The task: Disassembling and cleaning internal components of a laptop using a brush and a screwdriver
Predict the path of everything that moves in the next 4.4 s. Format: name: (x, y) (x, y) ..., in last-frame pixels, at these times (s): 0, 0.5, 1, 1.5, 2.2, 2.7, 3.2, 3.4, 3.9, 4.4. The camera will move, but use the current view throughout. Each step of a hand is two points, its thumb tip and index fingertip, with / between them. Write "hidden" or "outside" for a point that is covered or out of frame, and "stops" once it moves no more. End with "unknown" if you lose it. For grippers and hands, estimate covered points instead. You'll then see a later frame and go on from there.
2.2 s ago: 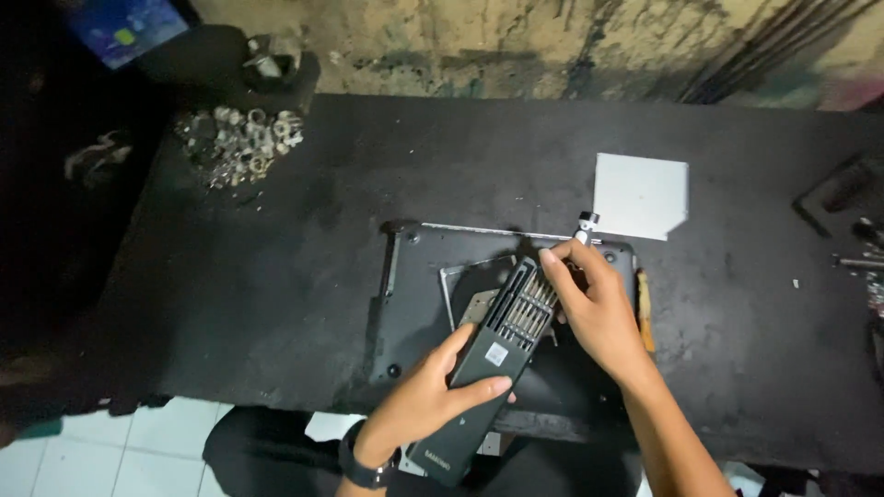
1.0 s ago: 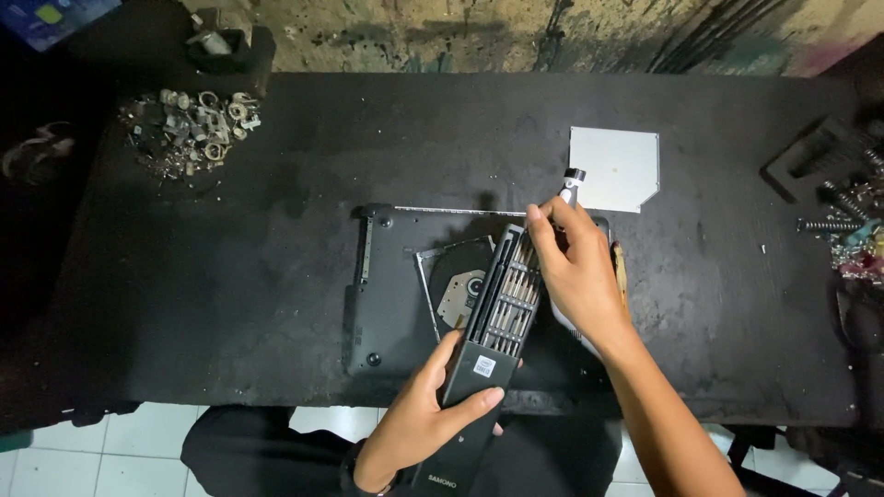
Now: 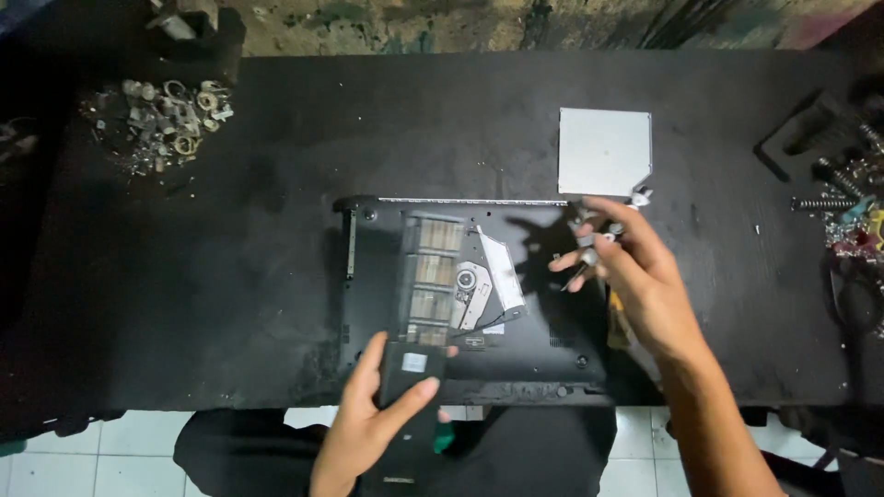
black screwdriver bit case: (417, 352) (292, 366) (340, 356) (439, 349) (356, 385) (265, 312) (269, 288) (268, 286) (278, 285) (264, 294)
black and white screwdriver: (608, 236) (779, 242) (646, 258) (515, 239) (597, 226) (634, 182) (628, 182) (624, 178) (665, 171) (476, 249)
small screwdriver bit: (568, 286) (718, 279) hidden hidden hidden hidden hidden hidden hidden (507, 321)
small screwdriver bit: hidden (763, 225) hidden hidden hidden hidden hidden hidden hidden (445, 255)
left hand: (433, 377)/(431, 335) (329, 402)/(307, 358) (372, 390)/(354, 346) (463, 334)/(457, 289) (377, 347)/(361, 324) (280, 273)/(239, 238) (288, 259)/(252, 221) (289, 260)/(256, 230) (303, 265)/(285, 241) (444, 263)/(445, 257)
right hand: (599, 241)/(591, 198) (775, 240)/(848, 206) (630, 258)/(615, 235) (485, 253)/(471, 230) (576, 243)/(566, 223) (605, 235)/(601, 208) (612, 238)/(620, 208) (610, 238)/(616, 203) (631, 224)/(634, 212) (450, 250)/(448, 271)

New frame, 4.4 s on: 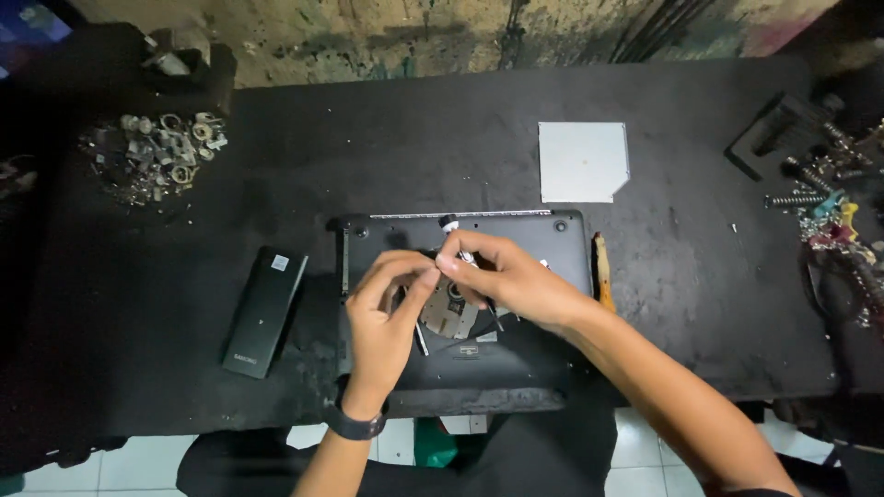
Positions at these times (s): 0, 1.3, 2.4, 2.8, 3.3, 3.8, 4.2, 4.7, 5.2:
black and white screwdriver: (466, 257) (396, 250) stops
silver metal drive cover plate: (583, 162) (583, 162) (583, 162) (583, 162) (583, 162) (566, 147) stops
small screwdriver bit: (499, 324) hidden hidden (572, 159) (557, 164) stops
left hand: (436, 271)/(437, 266) (359, 232)/(365, 229) (349, 229)/(353, 223) stops
right hand: (441, 258)/(441, 279) (454, 250)/(430, 238) (505, 197)/(507, 193) (574, 129)/(580, 130) (578, 176)/(571, 153) (534, 180)/(525, 158) (491, 182)/(495, 174) (496, 183)/(496, 171) (558, 153)/(560, 140)

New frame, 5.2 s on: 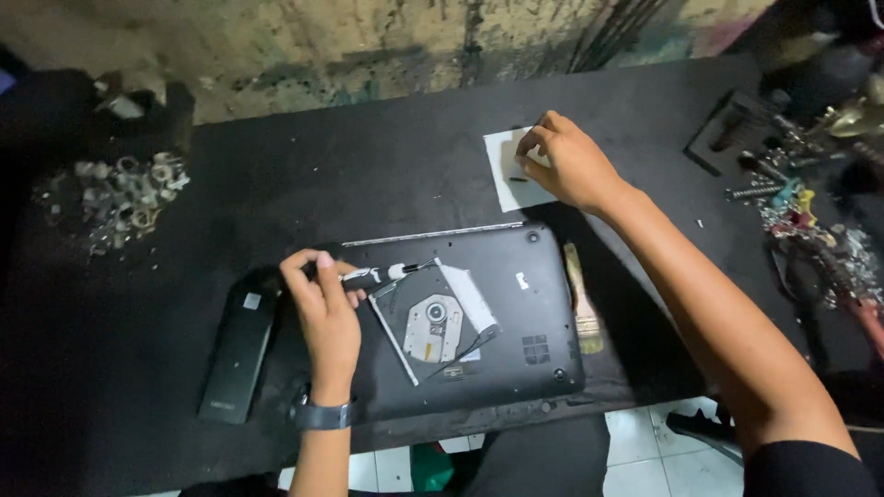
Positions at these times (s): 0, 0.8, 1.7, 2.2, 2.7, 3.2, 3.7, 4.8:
right hand: (524, 166)/(524, 153) (538, 167)/(539, 157) (440, 197)/(442, 191) (439, 202)/(441, 186) (461, 186)/(469, 149) (526, 165)/(524, 157) (439, 201)/(444, 190) (436, 197)/(440, 188)

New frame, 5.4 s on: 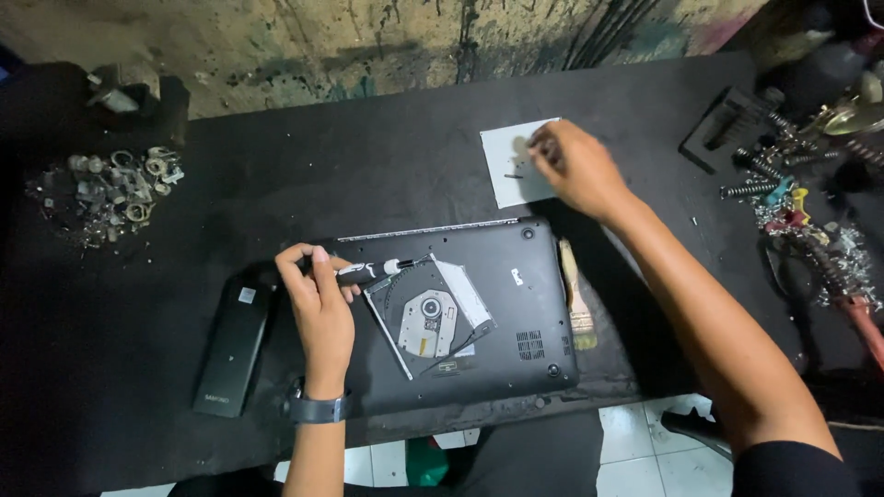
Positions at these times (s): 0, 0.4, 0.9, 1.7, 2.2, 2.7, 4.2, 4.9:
black and white screwdriver: (360, 272) (362, 272) (362, 271) (384, 279) (377, 257) (373, 255) (391, 243) (472, 211)
silver metal drive cover plate: (524, 163) (525, 162) (440, 158) (419, 163) stops
small screwdriver bit: hidden hidden hidden (359, 255) (415, 231) (417, 231) hidden hidden
left hand: (318, 255)/(320, 253) (319, 256)/(321, 252) (317, 255)/(320, 251) (353, 259)/(361, 252) (359, 259)/(359, 242) (355, 257)/(358, 243) (359, 266)/(355, 246) (407, 359)/(401, 298)
right hand: (531, 162)/(535, 147) (566, 156)/(583, 151) (478, 173)/(491, 168) (353, 262)/(349, 254) (431, 222)/(426, 199) (426, 231)/(425, 224) (428, 239)/(425, 224) (457, 223)/(500, 200)

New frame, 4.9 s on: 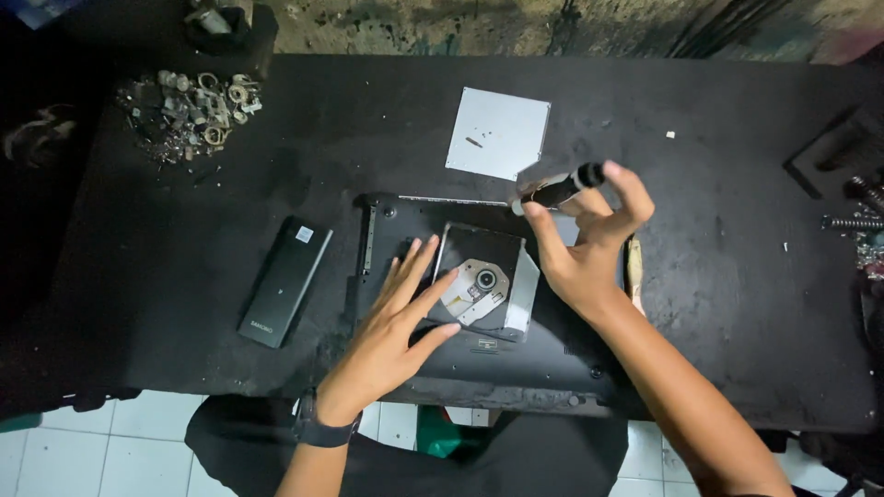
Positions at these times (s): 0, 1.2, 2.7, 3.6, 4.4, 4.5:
black and white screwdriver: (558, 189) (509, 222) (511, 219) (503, 247) stops
left hand: (454, 329)/(460, 267) (470, 306)/(461, 267) (469, 310)/(471, 286) stops
right hand: (537, 200)/(595, 181) (488, 254)/(524, 189) (489, 251)/(528, 184) (487, 269)/(518, 224) stops

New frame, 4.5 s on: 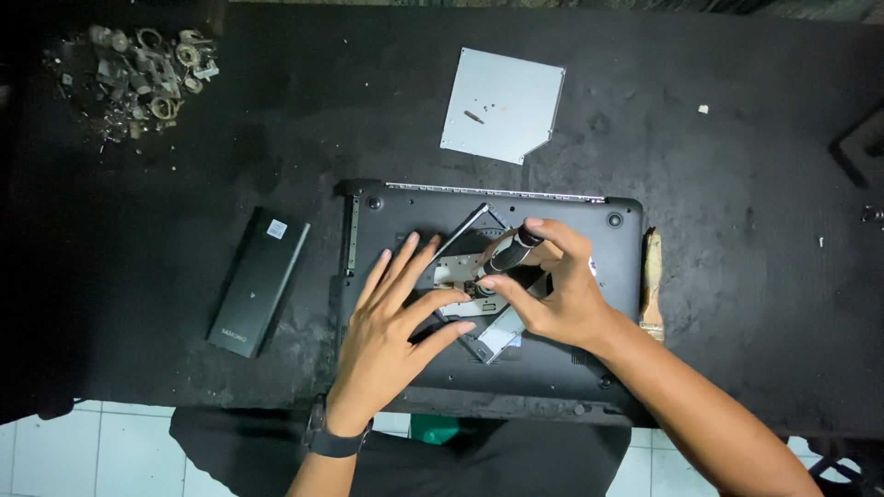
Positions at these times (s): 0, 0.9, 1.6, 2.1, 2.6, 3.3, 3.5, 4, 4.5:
right hand: (489, 277)/(528, 229) (490, 273)/(536, 224) (490, 275)/(535, 229) (484, 287)/(528, 246) (485, 291)/(527, 249) (489, 284)/(543, 244) (488, 281)/(540, 242) (487, 284)/(528, 241) (490, 277)/(538, 237)

